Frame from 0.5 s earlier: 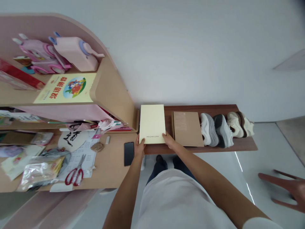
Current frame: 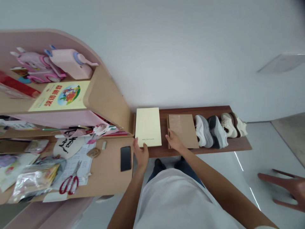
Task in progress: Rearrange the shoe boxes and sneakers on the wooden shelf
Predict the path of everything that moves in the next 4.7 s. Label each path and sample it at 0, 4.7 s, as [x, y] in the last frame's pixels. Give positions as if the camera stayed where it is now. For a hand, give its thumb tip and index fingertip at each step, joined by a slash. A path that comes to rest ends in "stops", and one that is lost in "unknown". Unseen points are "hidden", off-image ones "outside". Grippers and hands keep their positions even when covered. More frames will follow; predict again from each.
brown balabala shoe box: [183, 131] [174, 122]
left hand: [145, 144]/[138, 138] [176, 137]/[170, 131]

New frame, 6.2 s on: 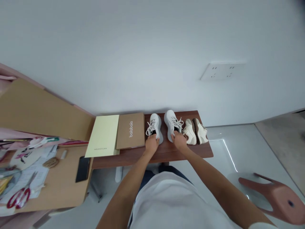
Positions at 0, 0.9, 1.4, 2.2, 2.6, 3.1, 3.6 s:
white sneaker with gray sole: [173, 125] [166, 124] stops
cream sneaker with brown sole: [190, 132] [190, 132] [189, 131] [184, 123] [180, 119] [180, 121] [182, 121]
cream sneaker with brown sole: [201, 131] [201, 131] [199, 128] [199, 124] [194, 120] stops
left hand: [158, 140]/[157, 137] [156, 139]/[156, 136] [185, 147]/[185, 139] [184, 136]/[184, 135] [181, 131]/[183, 128] [181, 132]/[183, 132] [180, 132]/[182, 129]
right hand: [172, 137]/[174, 136] [165, 137]/[165, 135] [199, 139]/[199, 134] [202, 135]/[201, 133] [195, 130]/[193, 127] [192, 131]/[190, 129] [190, 130]/[188, 128]

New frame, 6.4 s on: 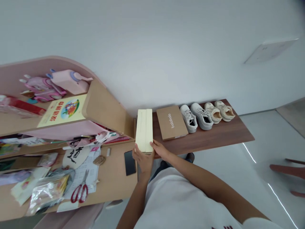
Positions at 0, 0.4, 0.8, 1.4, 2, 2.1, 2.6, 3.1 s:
brown balabala shoe box: [172, 122] [172, 122] [171, 121] [170, 130] [177, 127] [179, 128] [175, 127] [172, 126]
white sneaker with gray sole: [189, 118] [189, 118] [189, 118] [189, 118] [195, 125] [196, 128] [193, 129] [193, 127]
left hand: [152, 148]/[135, 145] [159, 157]/[150, 148] [164, 145]/[160, 139] [178, 146]/[165, 140] [192, 147]/[187, 137] [193, 147]/[191, 136] [191, 141]/[185, 133] [202, 138]/[192, 132]
right hand: [149, 143]/[148, 141] [156, 144]/[155, 145] [182, 134]/[183, 133] [185, 141]/[182, 138] [202, 133]/[200, 135] [204, 135]/[202, 137] [205, 136]/[202, 138] [214, 127]/[211, 128]

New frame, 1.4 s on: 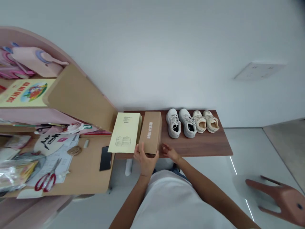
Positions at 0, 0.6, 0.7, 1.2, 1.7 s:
brown balabala shoe box: [151, 132] [159, 131] [161, 132] [158, 130] [155, 129]
white sneaker with gray sole: [173, 123] [180, 131] stops
left hand: [155, 151]/[143, 143] [169, 154]/[167, 142] [171, 154]/[170, 143] [171, 147]/[167, 138] [183, 146]/[175, 138]
right hand: [165, 146]/[164, 142] [183, 141]/[182, 142] [184, 143]/[183, 145] [186, 144]/[183, 145] [196, 137]/[194, 137]

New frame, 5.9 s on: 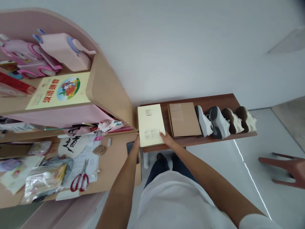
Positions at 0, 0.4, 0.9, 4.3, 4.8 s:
right hand: [159, 132]/[160, 130] [160, 132]/[159, 131] [161, 132]/[164, 126] [160, 129]/[160, 126] [180, 134]/[179, 129]

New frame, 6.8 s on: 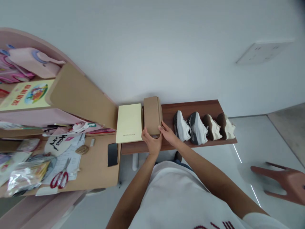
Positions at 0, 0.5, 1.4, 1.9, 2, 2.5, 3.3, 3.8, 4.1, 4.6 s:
white sneaker with gray sole: [182, 126] [182, 126] [182, 126] [182, 126] [182, 126] [182, 126] [182, 125] [182, 123] [183, 122] [179, 120]
left hand: [161, 133]/[144, 126] [146, 130]/[150, 126] [147, 136]/[151, 137] [149, 134]/[150, 134] [149, 134]/[150, 134] [150, 132]/[149, 132] [161, 139]/[160, 139] [189, 135]/[181, 127] [193, 137]/[194, 132] [189, 134]/[190, 133]
right hand: [158, 126]/[160, 120] [159, 129]/[165, 122] [167, 127]/[171, 120] [171, 127]/[169, 127] [170, 128]/[169, 128] unknown

